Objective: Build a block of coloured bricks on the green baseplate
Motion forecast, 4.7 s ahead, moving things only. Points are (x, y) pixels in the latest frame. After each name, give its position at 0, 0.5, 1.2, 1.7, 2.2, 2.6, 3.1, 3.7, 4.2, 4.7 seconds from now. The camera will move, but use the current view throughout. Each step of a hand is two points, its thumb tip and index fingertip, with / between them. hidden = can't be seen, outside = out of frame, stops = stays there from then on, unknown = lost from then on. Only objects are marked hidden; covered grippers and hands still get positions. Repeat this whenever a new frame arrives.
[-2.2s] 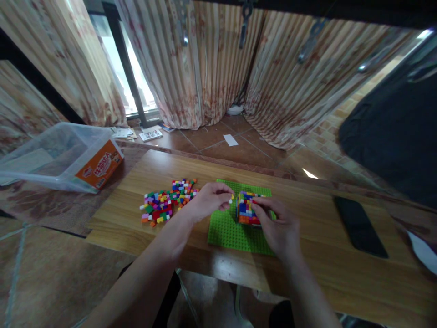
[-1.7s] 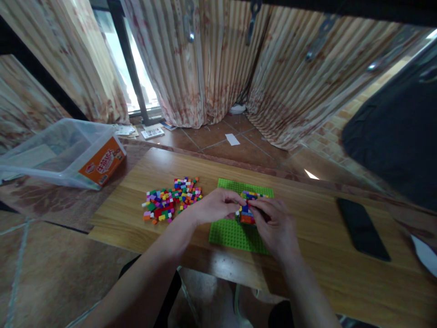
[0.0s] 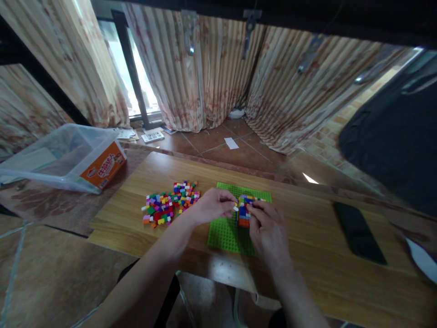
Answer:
small white brick: (236, 209) (238, 207) (248, 206) (248, 207) (245, 208) (245, 208) (246, 208) (245, 206) hidden hidden
left hand: (237, 207)/(238, 208) (241, 207)/(240, 208) (246, 209)/(247, 209) (233, 206)/(240, 207) (236, 214)/(247, 213) (237, 215)/(248, 216) (235, 212)/(241, 214) (239, 208)/(241, 211) (242, 214)/(241, 214) (242, 214)/(242, 215)

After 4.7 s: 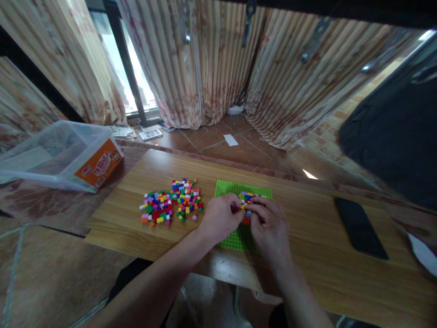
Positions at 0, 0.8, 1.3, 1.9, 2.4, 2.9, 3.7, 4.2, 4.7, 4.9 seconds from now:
small pink brick: (195, 218) (195, 218) (195, 218) (195, 218) (195, 218) (195, 218) hidden hidden (253, 198) (252, 203)
left hand: (242, 211)/(242, 213) (241, 210)/(242, 212) (242, 210)/(244, 211) (244, 200)/(239, 212) (245, 202)/(241, 209) (245, 201)/(240, 210) (205, 168)/(206, 178) (203, 170)/(204, 180) (217, 179)/(214, 191) (227, 189)/(226, 199)
right hand: (255, 210)/(244, 208) (258, 208)/(248, 205) (263, 206)/(253, 204) (267, 203)/(262, 198) (264, 201)/(259, 195) (262, 201)/(257, 195) (210, 219)/(203, 217) (193, 218)/(187, 222) (255, 203)/(249, 199) (256, 207)/(249, 205)

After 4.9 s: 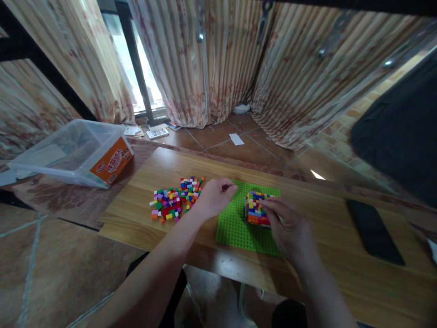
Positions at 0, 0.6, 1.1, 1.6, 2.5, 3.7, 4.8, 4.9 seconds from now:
left hand: (235, 187)/(234, 197) (247, 202)/(246, 211) (249, 202)/(249, 210) (254, 202)/(251, 204) (242, 188)/(244, 197) (218, 173)/(219, 182) (231, 185)/(234, 192) (231, 186)/(234, 193)
right hand: (265, 206)/(258, 204) (256, 208)/(251, 201) (258, 208)/(253, 200) (261, 210)/(253, 201) (247, 212)/(243, 207) (227, 205)/(218, 204) (258, 208)/(253, 195) (257, 208)/(254, 196)

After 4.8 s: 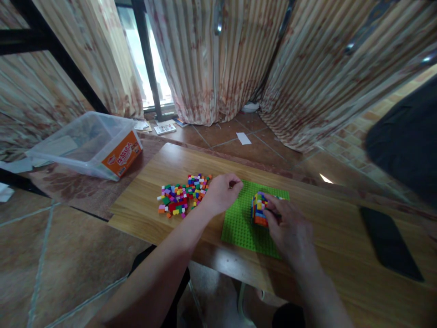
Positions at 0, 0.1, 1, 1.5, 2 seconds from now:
left hand: (240, 184)/(242, 192) (240, 185)/(242, 192) (268, 204)/(263, 194) (269, 206)/(264, 195) (220, 164)/(224, 165)
right hand: (266, 209)/(262, 196) (266, 209)/(263, 197) (282, 207)/(277, 201) (277, 207)/(273, 202) (235, 209)/(226, 206)

